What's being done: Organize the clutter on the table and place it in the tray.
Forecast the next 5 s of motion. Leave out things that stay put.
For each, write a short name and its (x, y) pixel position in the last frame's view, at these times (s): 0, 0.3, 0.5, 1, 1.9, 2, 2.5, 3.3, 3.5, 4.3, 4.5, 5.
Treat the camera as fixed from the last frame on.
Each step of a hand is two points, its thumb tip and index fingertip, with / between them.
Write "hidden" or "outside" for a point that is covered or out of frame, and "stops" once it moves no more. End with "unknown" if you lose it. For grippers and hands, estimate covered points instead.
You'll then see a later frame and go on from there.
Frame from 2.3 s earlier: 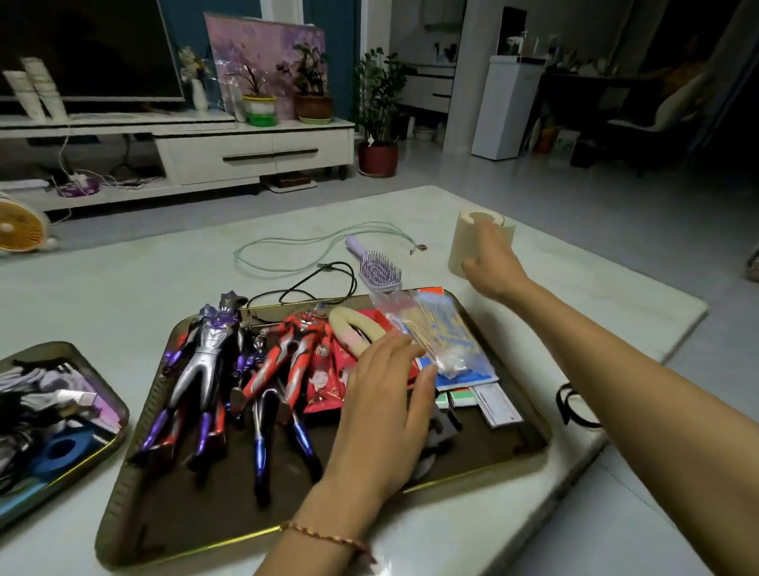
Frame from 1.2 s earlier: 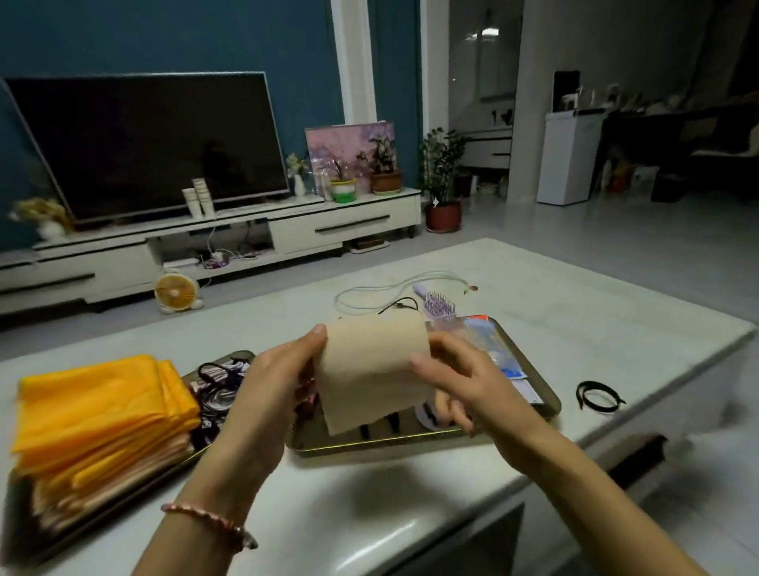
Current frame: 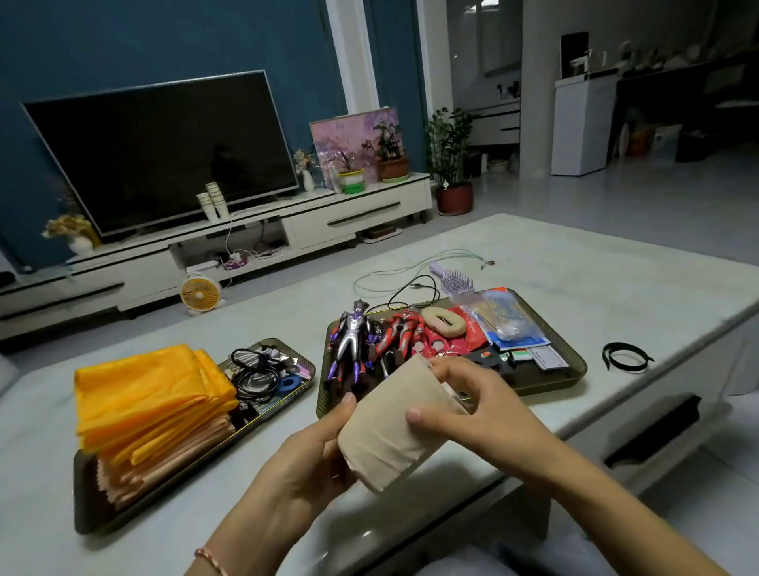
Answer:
beige toilet paper roll: (397, 424) (371, 330) (329, 364) (451, 301) (509, 348) (510, 347) (535, 332) stops
black USB cable: (413, 290) (413, 290) (413, 290) (413, 290) (413, 290) (413, 290) (413, 290) (413, 290) (413, 290) (413, 290) (413, 290) (400, 275)
black slotted phone stand: (489, 361) (489, 361) (489, 361) (489, 361) (413, 380) (411, 379) (411, 377) (438, 383) stops
left hand: (365, 401)/(382, 412) (285, 389)/(302, 387) (293, 398)/(301, 385) (360, 370)/(372, 353) (476, 374)/(476, 374) (477, 374)/(476, 374) (467, 362)/(473, 357) (361, 289)/(371, 280) (357, 294)/(367, 285) (346, 278)/(358, 272) (348, 281)/(359, 275) (342, 286)/(356, 283)
right hand: (403, 420)/(416, 394) (368, 330)/(402, 280) (324, 361)/(344, 316) (450, 287)/(470, 256) (490, 341)/(488, 301) (491, 340)/(491, 300) (490, 319)/(499, 280) (441, 274)/(458, 266) (441, 288)/(456, 275) (466, 308)/(481, 294) (447, 290)/(458, 285) (402, 253)/(393, 251)

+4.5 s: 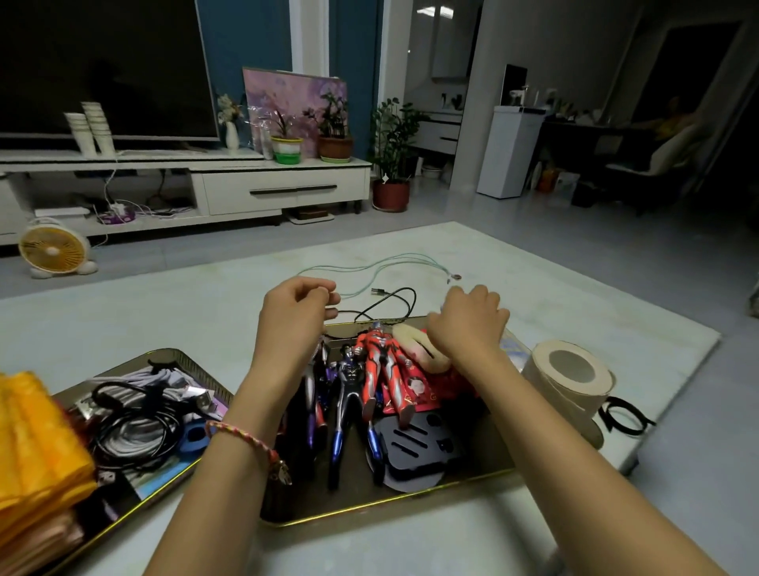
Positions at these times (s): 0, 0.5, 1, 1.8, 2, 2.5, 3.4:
black USB cable: (384, 306) (376, 282) (357, 295) (282, 237) (281, 484) outside outside
left hand: (318, 288)/(339, 282) (304, 291)/(325, 290) (307, 272)/(356, 291) (218, 216)/(256, 243) (285, 337)/(313, 359) (345, 465)/outside (250, 513)/(317, 522)
right hand: (437, 311)/(446, 306) (380, 253)/(371, 249) (351, 277)/(339, 322) (351, 451)/(348, 448) (377, 378)/(303, 416) outside (321, 443)/(312, 496)

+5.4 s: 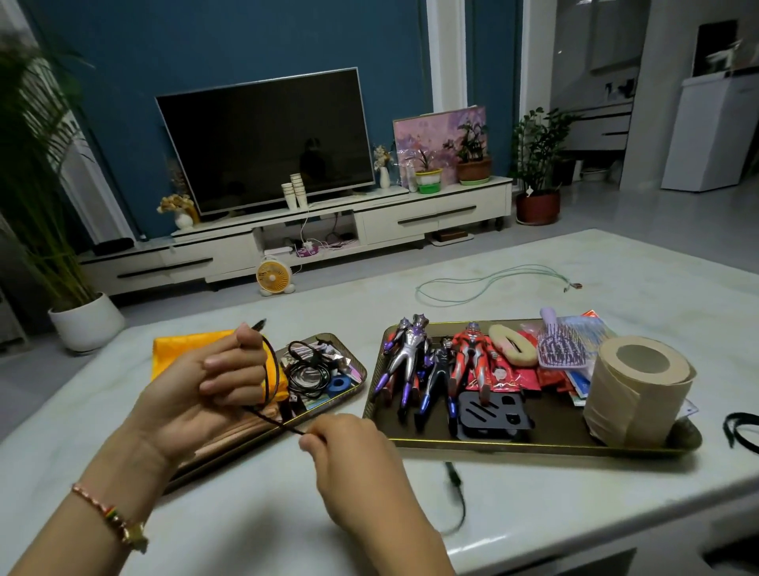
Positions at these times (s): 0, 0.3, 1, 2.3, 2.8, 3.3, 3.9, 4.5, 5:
black USB cable: (275, 404) (295, 432) (311, 375) (427, 395) (426, 390) (468, 421) (653, 506) (628, 513) (612, 547)
black velcro strap: (742, 431) (742, 431) (742, 431) (742, 431) (742, 431) (742, 431) (742, 431) outside (650, 490)
right hand: (302, 418)/(302, 430) (301, 411)/(325, 435) (315, 399)/(306, 412) (409, 358)/(390, 379) (431, 349)/(417, 389) (490, 364)/(488, 396) (650, 402)/(634, 431) (758, 418)/(739, 426) (646, 476)/(639, 508)

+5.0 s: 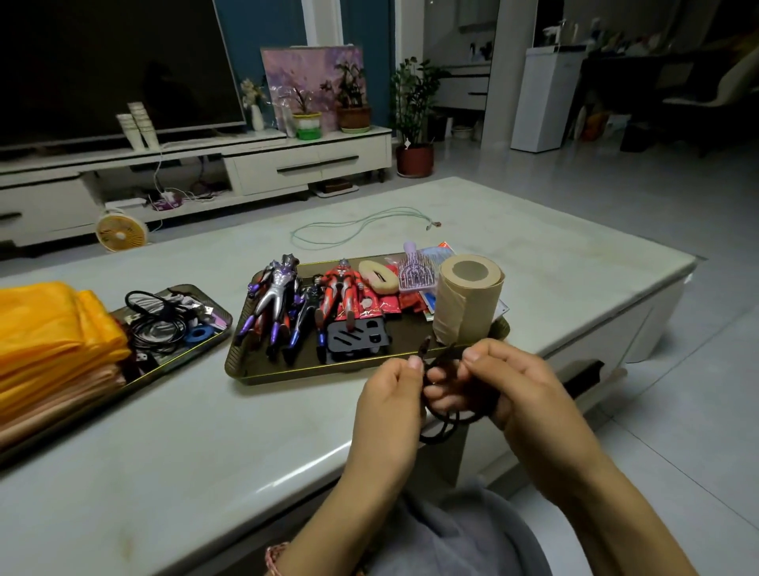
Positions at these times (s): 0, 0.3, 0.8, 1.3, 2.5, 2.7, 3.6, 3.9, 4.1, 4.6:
black USB cable: (439, 416) (444, 416) (436, 418) (418, 411) (443, 411) (440, 415) (438, 418) (419, 422) (358, 379) (268, 345)
black velcro strap: (457, 360) (454, 362) (456, 369) (569, 297) (470, 364) (476, 363) (450, 384) (441, 389) (365, 362) (269, 334)
left hand: (413, 353)/(434, 383) (429, 345)/(452, 368) (419, 355)/(438, 385) (403, 366)/(410, 387) (421, 367)/(434, 399) (417, 364)/(433, 397) (420, 356)/(415, 404) (412, 353)/(415, 398) (337, 322)/(338, 367) (257, 294)/(258, 327)
right hand: (459, 353)/(452, 377) (457, 362)/(427, 373) (454, 366)/(437, 379) (587, 317)/(552, 318) (470, 369)/(448, 367) (469, 370)/(445, 365) (438, 417)/(439, 361) (417, 422)/(421, 363) (358, 375)/(376, 368) (271, 333)/(277, 340)

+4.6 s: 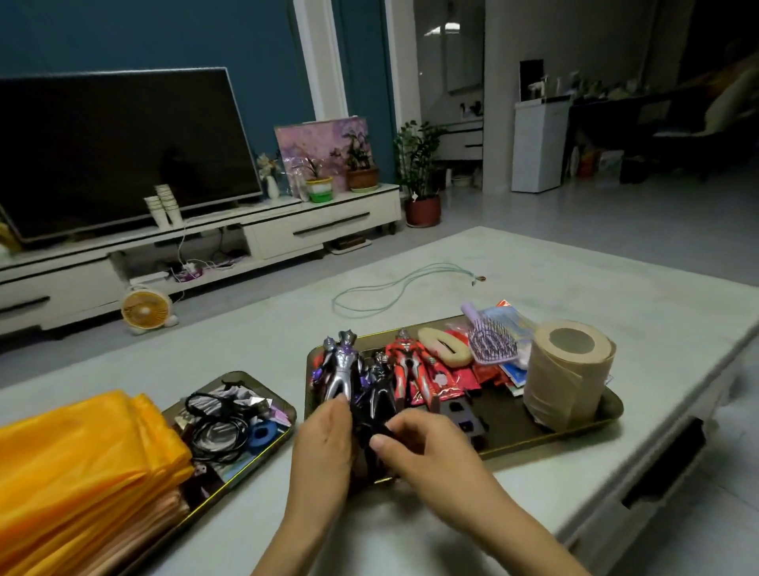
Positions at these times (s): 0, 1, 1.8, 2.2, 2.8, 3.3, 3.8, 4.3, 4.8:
black USB cable: (364, 445) (369, 448) (370, 455) (383, 466) (400, 467) (415, 479) (382, 475) (371, 448) (383, 456)
black velcro strap: (374, 437) (398, 454) (370, 490) (372, 492) (396, 435) (427, 363) (415, 411) (393, 474) (386, 475)
left hand: (347, 385)/(349, 423) (362, 404)/(353, 440) (352, 405)/(353, 442) (371, 403)/(374, 451) (385, 409)/(385, 426) (395, 427)/(396, 433) (352, 411)/(366, 422) (345, 399)/(348, 418) (373, 399)/(361, 425)
right hand: (366, 430)/(374, 439) (352, 469)/(383, 442) (365, 449)/(367, 455) (376, 456)/(362, 428) (401, 431)/(369, 417) (400, 371)/(407, 348) (374, 448)/(404, 401) (402, 482)/(417, 420) (385, 442)/(375, 374)

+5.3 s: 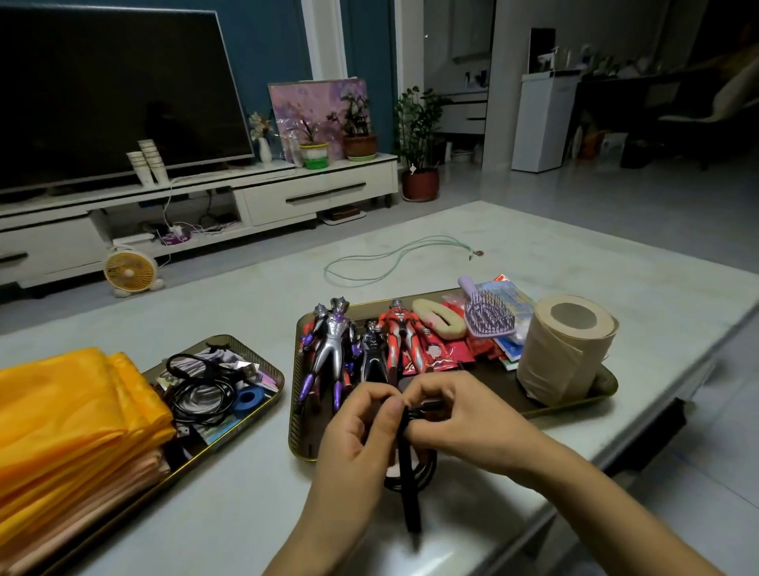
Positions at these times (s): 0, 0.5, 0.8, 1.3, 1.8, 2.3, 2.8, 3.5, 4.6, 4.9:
black USB cable: (410, 456) (423, 465) (425, 464) (444, 478) (401, 459) (413, 484) (412, 479) (437, 493) (442, 499) (439, 488)
black velcro strap: (407, 475) (423, 481) (424, 495) (432, 521) (443, 353) (388, 482) (402, 492) (439, 505) (445, 454) (434, 425)
left hand: (411, 405)/(415, 409) (412, 421)/(426, 437) (411, 420)/(425, 424) (442, 443)/(464, 451) (375, 395)/(389, 416) (406, 425)/(408, 437) (390, 405)/(399, 431) (431, 434)/(431, 451) (445, 444)/(443, 438) (445, 441)/(441, 435)
right hand: (402, 431)/(398, 426) (395, 413)/(387, 397) (396, 399)/(396, 400) (406, 426)/(394, 403) (394, 387)/(408, 369) (400, 438)/(383, 428) (414, 451)/(388, 442) (425, 464)/(419, 436) (414, 433)/(423, 449) (417, 423)/(414, 392)

